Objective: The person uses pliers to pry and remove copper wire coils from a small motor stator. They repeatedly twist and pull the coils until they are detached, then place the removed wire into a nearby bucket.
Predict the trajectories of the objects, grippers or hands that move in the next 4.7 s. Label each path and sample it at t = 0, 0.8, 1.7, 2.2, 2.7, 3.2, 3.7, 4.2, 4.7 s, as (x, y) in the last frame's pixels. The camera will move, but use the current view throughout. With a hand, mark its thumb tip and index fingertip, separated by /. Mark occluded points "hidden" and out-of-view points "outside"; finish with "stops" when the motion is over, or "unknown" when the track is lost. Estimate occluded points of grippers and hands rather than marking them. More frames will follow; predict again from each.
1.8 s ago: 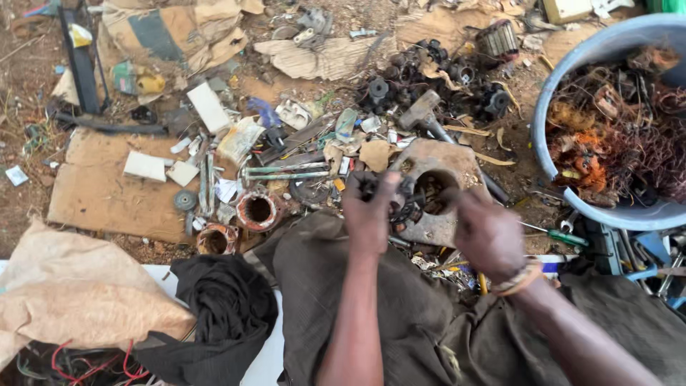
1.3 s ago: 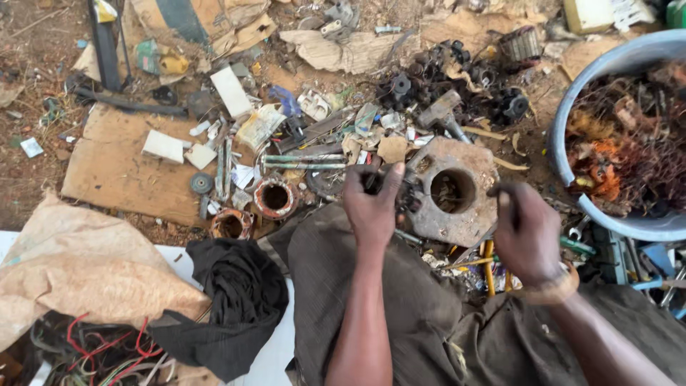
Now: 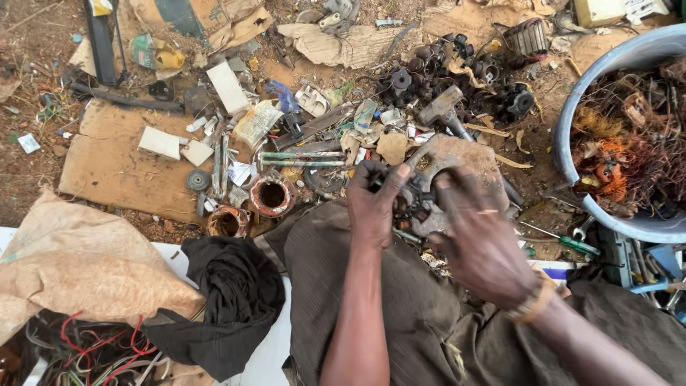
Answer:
small black motor stator: (401, 195) (389, 195) (390, 197) (402, 200) (385, 194) (397, 197) (391, 193) (385, 193) (393, 199)
left hand: (401, 172)/(389, 175) (386, 165)/(377, 169) (385, 163)/(375, 168) (405, 176)/(394, 179) (385, 166)/(377, 171) (394, 166)/(385, 171) (383, 167)/(378, 167) (379, 163)/(368, 173) (394, 171)/(385, 173)
right hand: (471, 214)/(467, 202) (471, 222)/(463, 201) (475, 254)/(461, 236) (449, 239)/(435, 222) (455, 260)/(448, 255) (461, 236)/(450, 207) (442, 238)/(432, 229) (458, 262)/(437, 250) (434, 238)/(430, 221)

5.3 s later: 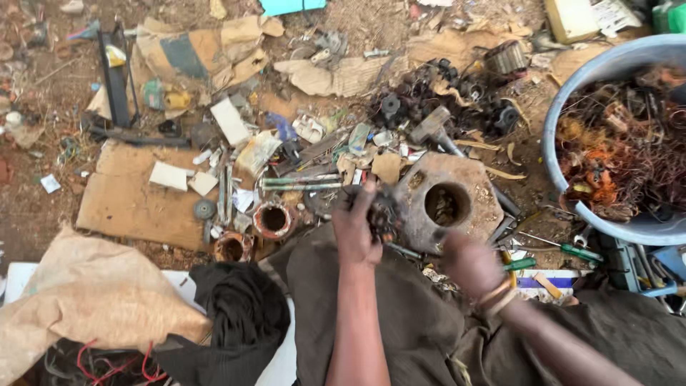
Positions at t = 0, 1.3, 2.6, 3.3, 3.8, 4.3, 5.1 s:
small black motor stator: (379, 214) (376, 207) (381, 207) (393, 219) (392, 208) (391, 218) (380, 203)
left hand: (371, 185)/(366, 190) (368, 185)/(362, 195) (371, 184)/(366, 193) (398, 192)/(388, 194) (383, 184)/(376, 187) (387, 191)/(379, 192) (369, 182)/(366, 186)
right hand: (446, 260)/(436, 247) (453, 268)/(434, 254) (451, 272)/(432, 262) (470, 261)/(457, 244) (445, 272)/(431, 263) (423, 246)/(426, 237) (458, 254)/(440, 240)

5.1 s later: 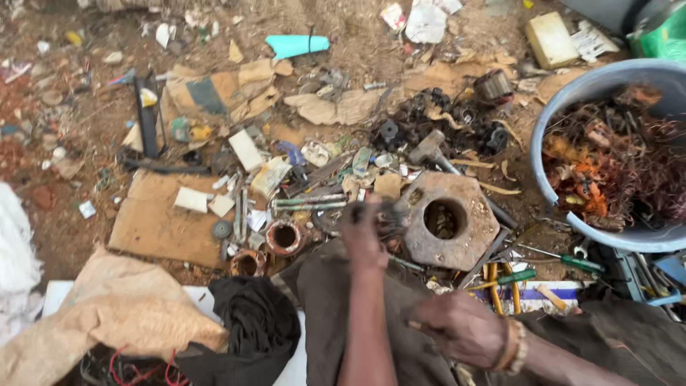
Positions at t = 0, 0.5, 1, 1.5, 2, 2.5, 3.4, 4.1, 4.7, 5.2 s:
small black motor stator: (383, 220) (389, 227) (385, 227) (389, 228) (394, 231) (387, 217) (403, 224) (400, 223) (392, 225) (389, 224)
left hand: (372, 200)/(370, 204) (387, 204)/(379, 205) (384, 205)/(380, 209) (378, 204)/(376, 206) (393, 201)/(384, 205) (379, 199)/(376, 202) (392, 198)/(385, 206) (395, 200)/(388, 204) (391, 200)/(384, 206) (383, 200)/(378, 210)
right hand: (462, 268)/(444, 255) (436, 248)/(431, 244) (466, 269)/(455, 262) (441, 268)/(439, 258) (457, 260)/(446, 248) (436, 286)/(424, 284) (446, 258)/(441, 264) (458, 248)/(459, 207) (456, 272)/(437, 260) (461, 276)/(444, 275)

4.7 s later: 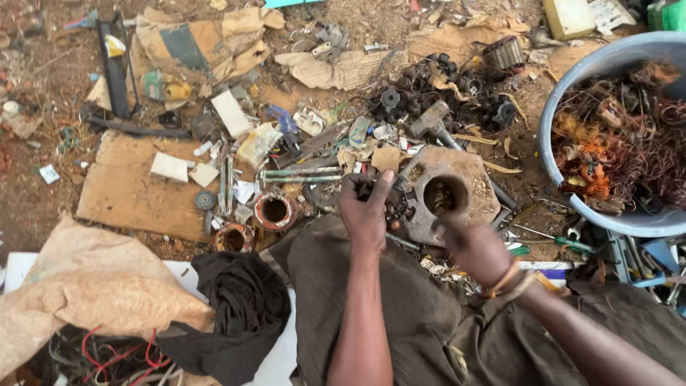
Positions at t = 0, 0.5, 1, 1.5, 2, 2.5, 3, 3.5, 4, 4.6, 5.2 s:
small black motor stator: (389, 202) (385, 200) (387, 204) (394, 198) (393, 202) (378, 198) (388, 206) (392, 201) (394, 209) (380, 208) (369, 201)
left hand: (390, 175)/(381, 181) (380, 175)/(374, 185) (376, 176)/(373, 180) (387, 173)/(377, 178) (390, 172)/(379, 178) (372, 176)/(369, 182) (383, 179)/(378, 183) (391, 177)/(379, 183) (391, 178)/(380, 184) (369, 180)/(366, 182) (366, 176)/(362, 179)
right hand: (451, 251)/(432, 238) (455, 255)/(438, 253) (463, 224)/(464, 210) (440, 236)/(437, 236) (442, 240)/(435, 233) (431, 256)/(422, 256) (425, 235)/(421, 232) (434, 251)/(423, 247) (463, 231)/(459, 232) (409, 242)/(403, 217) (420, 258)/(414, 252)

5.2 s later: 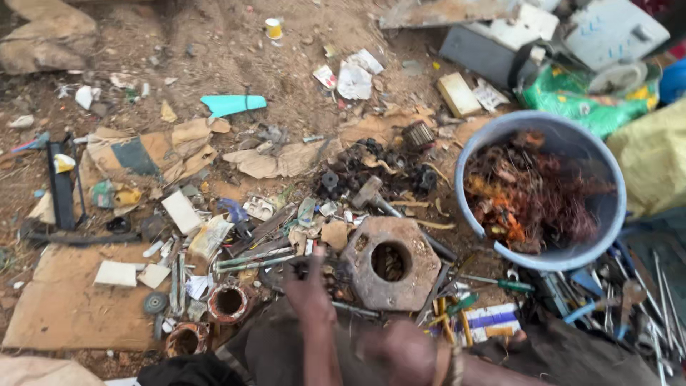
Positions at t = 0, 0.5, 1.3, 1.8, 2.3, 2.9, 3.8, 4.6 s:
small black motor stator: (326, 276) (332, 275) (349, 269) (343, 271) (334, 273) (338, 272) (291, 272) (285, 285)
left hand: (318, 252)/(317, 255) (320, 253)/(317, 253) (341, 249)/(333, 256) (333, 246)/(325, 255) (320, 246)/(318, 249) (329, 239)/(309, 244) (280, 246)/(265, 245) (535, 308)/(492, 256)
right hand: (384, 325)/(378, 319) (417, 291)/(421, 285) (396, 312)/(388, 312) (407, 302)/(393, 293) (387, 276)/(386, 244) (383, 281)/(378, 271) (464, 370)/(467, 350) (539, 275)/(577, 277)

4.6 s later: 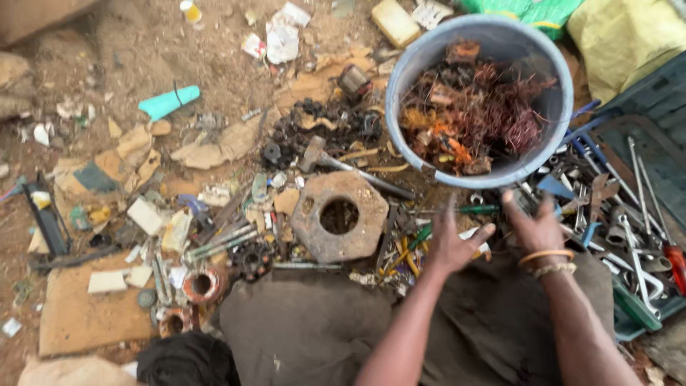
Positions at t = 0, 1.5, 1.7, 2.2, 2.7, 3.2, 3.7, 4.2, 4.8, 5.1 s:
thin copper wire coil: hidden (364, 206) (338, 191) (349, 191) (342, 173) (350, 184) (355, 180) (364, 192) (364, 203) (381, 203)
left hand: (496, 226)/(450, 185) (367, 219)/(355, 196) (337, 229)/(324, 206) (366, 241)/(334, 166) (332, 186)/(329, 172) (361, 200)/(357, 184) (380, 218)/(359, 178) (372, 199)/(372, 192) (357, 211)/(333, 166) (372, 226)/(348, 161)
right hand: (502, 193)/(548, 184) (365, 218)/(366, 198) (338, 186)/(340, 170) (345, 166)/(346, 184) (333, 185)/(328, 151) (306, 203)/(320, 131) (341, 139)/(336, 137) (352, 207)/(328, 149) (367, 229)/(359, 189) (363, 213)/(364, 208)

